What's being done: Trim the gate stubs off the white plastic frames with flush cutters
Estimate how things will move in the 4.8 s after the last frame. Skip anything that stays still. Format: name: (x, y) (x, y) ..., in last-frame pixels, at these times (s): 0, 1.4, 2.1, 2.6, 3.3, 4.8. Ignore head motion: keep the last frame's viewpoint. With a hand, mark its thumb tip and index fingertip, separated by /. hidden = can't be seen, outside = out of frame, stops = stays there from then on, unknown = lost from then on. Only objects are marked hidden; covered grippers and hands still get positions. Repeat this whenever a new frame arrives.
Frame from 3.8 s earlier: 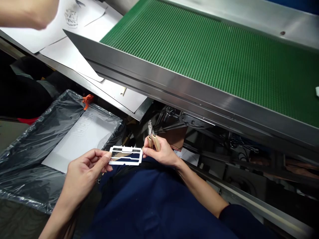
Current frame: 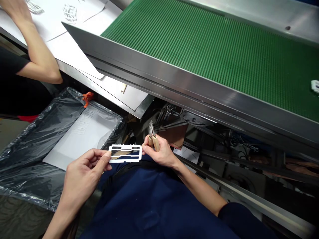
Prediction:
flush cutters with tan handles: (153, 136) (152, 136) (151, 138) (153, 137) (158, 131) (147, 152)
white plastic frame: (125, 153) (125, 153) (125, 153) (125, 153) (125, 152) (132, 167)
left hand: (113, 154)/(109, 156) (113, 154)/(109, 155) (113, 154)/(109, 156) (113, 154)/(109, 155) (111, 156)/(109, 156) (127, 161)/(130, 161)
right hand: (145, 147)/(146, 147) (145, 147)/(146, 147) (145, 149)/(145, 148) (144, 148)/(146, 147) (142, 144)/(146, 144) (147, 161)/(145, 154)

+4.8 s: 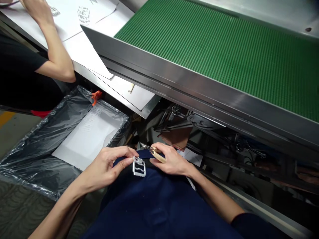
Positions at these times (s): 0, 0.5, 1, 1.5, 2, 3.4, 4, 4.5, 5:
flush cutters with tan handles: (153, 153) (156, 157) (157, 159) (168, 144) (165, 143) (197, 133) outside (306, 118) (260, 174)
white plastic frame: (139, 167) (141, 169) (143, 170) (140, 164) (138, 156) (143, 150) hidden hidden hidden
white plastic frame: outside outside outside outside outside outside outside (271, 119) (209, 152)
left hand: (135, 160)/(137, 160) (140, 158)/(137, 162) (141, 159)/(139, 166) (145, 157)/(145, 154) (137, 134)/(151, 141) (157, 144)/(154, 141) unknown
right hand: (153, 161)/(151, 154) (171, 159)/(165, 152) (173, 158)/(170, 153) (169, 153)/(172, 149) (167, 149)/(167, 143) (205, 144)/(210, 139) outside outside (230, 169)/(233, 168)

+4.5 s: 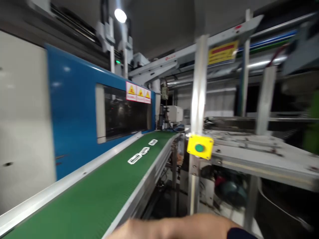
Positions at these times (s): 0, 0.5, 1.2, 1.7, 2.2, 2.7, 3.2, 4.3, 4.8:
flush cutters with tan handles: (123, 216) outside outside outside outside outside outside hidden hidden
white plastic frame: (119, 233) outside outside hidden hidden hidden hidden hidden hidden

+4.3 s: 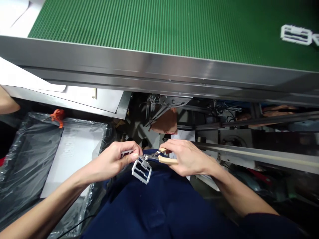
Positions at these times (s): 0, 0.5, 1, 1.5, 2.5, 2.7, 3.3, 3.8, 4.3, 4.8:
flush cutters with tan handles: (159, 157) (159, 156) (159, 157) (175, 136) (163, 143) (162, 135) (141, 140) (157, 125) (151, 127) (140, 127)
white plastic frame: (127, 153) (132, 151) (133, 154) (135, 157) (133, 160) (134, 161) (136, 164) (135, 160) (129, 155) (118, 161)
white plastic frame: (142, 171) (144, 170) (145, 170) (146, 164) (137, 158) (137, 159) (141, 160) (137, 153) (144, 140) (137, 138)
left hand: (140, 155)/(135, 160) (145, 154)/(142, 159) (146, 153)/(139, 160) (146, 153)/(149, 148) (137, 134)/(148, 143) (137, 134)/(152, 143) (145, 141)/(153, 153) (139, 132)/(148, 139) (133, 129)/(134, 136) (114, 144)/(112, 141)
right hand: (167, 160)/(165, 156) (178, 160)/(175, 155) (177, 158)/(178, 158) (181, 142)/(188, 144) (171, 145)/(170, 143) (164, 141)/(166, 139) (155, 147)/(145, 141) (153, 136)/(157, 134) (146, 136)/(146, 138) (136, 131)/(136, 136)

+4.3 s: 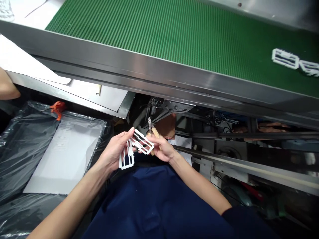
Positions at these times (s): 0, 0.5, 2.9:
flush cutters with tan handles: (152, 129) (141, 128) (109, 86)
white plastic frame: (126, 155) (113, 160) (50, 63)
white plastic frame: (142, 141) (136, 139) (46, 60)
left hand: (134, 130)/(134, 137) (113, 142)/(111, 139) (23, 141)/(26, 143)
right hand: (147, 138)/(146, 140) (137, 132)/(136, 137) (102, 88)/(114, 83)

